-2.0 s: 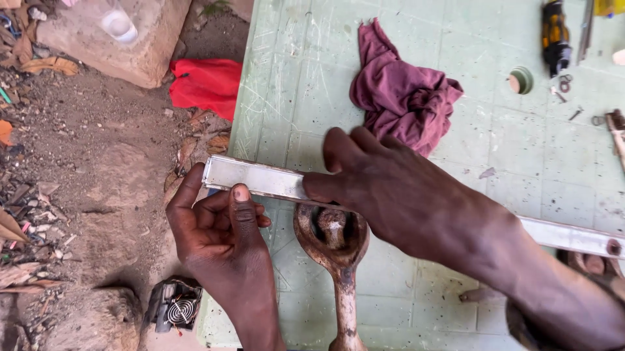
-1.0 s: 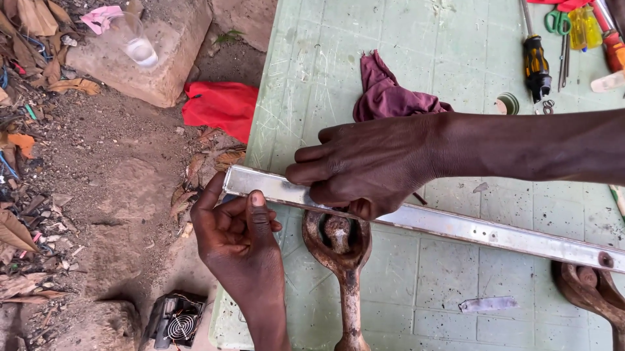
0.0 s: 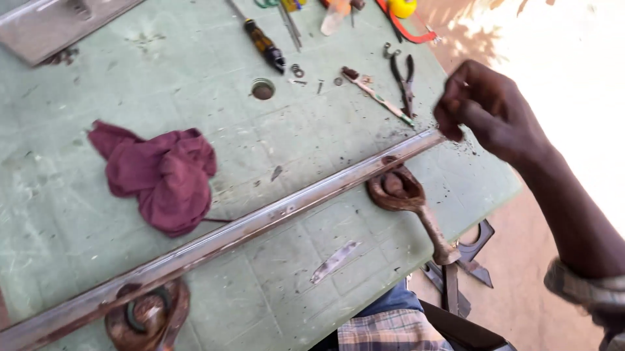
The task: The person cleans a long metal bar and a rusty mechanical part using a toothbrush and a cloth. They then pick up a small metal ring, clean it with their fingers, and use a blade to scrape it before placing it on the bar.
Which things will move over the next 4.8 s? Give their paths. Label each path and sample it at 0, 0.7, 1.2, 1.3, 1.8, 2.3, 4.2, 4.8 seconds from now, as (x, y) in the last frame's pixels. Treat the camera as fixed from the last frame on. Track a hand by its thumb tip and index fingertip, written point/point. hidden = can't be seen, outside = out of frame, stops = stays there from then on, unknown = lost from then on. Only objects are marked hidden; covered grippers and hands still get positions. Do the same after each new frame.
left hand: (83, 316)/(80, 289) (378, 191)/(366, 164) (383, 193)/(372, 170) (372, 197)/(372, 174) (397, 221)/(375, 239) (334, 297)/(337, 284) (292, 235)/(241, 145) (278, 341)/(272, 272)
right hand: (448, 103)/(455, 108) (428, 230)/(434, 247) (431, 231)/(447, 251) (427, 235)/(455, 252) (504, 195)/(477, 184) (342, 156)/(331, 158) (479, 228)/(335, 109) (352, 77)/(341, 72)

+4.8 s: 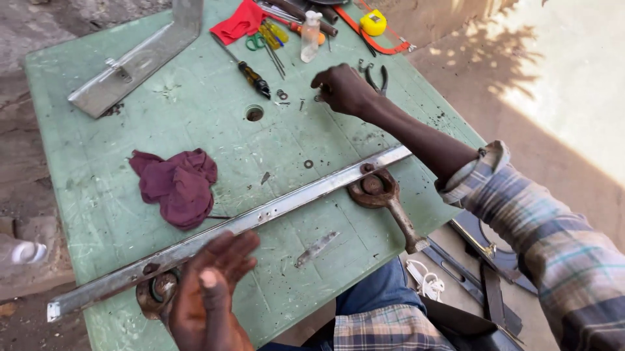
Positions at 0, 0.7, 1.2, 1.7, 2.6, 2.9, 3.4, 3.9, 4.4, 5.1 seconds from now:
small thin metal ring: (317, 98) (307, 173) (155, 260) (145, 275) (147, 272) hidden hidden hidden hidden hidden
small dark metal ring: (280, 93) (280, 93) (280, 93) (280, 93) (280, 93) (280, 93) (280, 93) (292, 103) (329, 216) (298, 241)
left hand: (207, 272)/(224, 237) (179, 302)/(191, 279) outside outside/(114, 344) (103, 317)/(103, 307) (106, 333)/(98, 326) unknown
right hand: (322, 92)/(312, 89) (298, 170)/(285, 161) (138, 275)/(127, 275) (142, 265)/(120, 285) (143, 265)/(138, 272) (164, 200)/(148, 194) (292, 88)/(288, 82) (297, 108)/(293, 96) (336, 220)/(333, 206) (307, 235)/(301, 231)

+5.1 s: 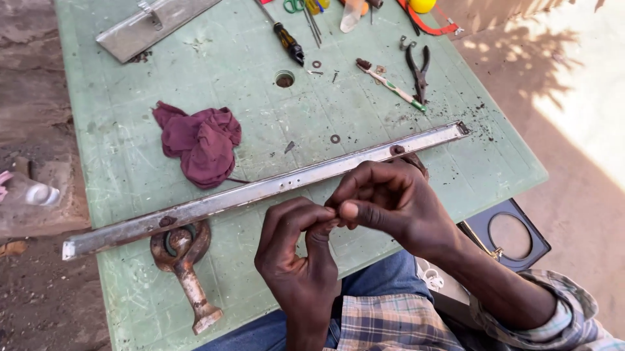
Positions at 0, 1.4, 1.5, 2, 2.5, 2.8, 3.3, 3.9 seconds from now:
small dark metal ring: (335, 214) (410, 144) (408, 142) (399, 142) (398, 145) (398, 145) (398, 144) (394, 151)
left hand: (327, 211)/(333, 214) (384, 165)/(373, 144) (382, 163)/(374, 143) (381, 164)/(375, 144) (382, 164)/(376, 144) (382, 164)/(376, 143) (379, 168)/(374, 147) (302, 213)/(308, 194)
right hand: (344, 209)/(336, 205) (411, 149)/(408, 143) (411, 147)/(408, 144) (398, 149)/(399, 143) (403, 148)/(396, 150) (399, 148)/(391, 149) (406, 146)/(390, 147) (435, 173)/(434, 168)

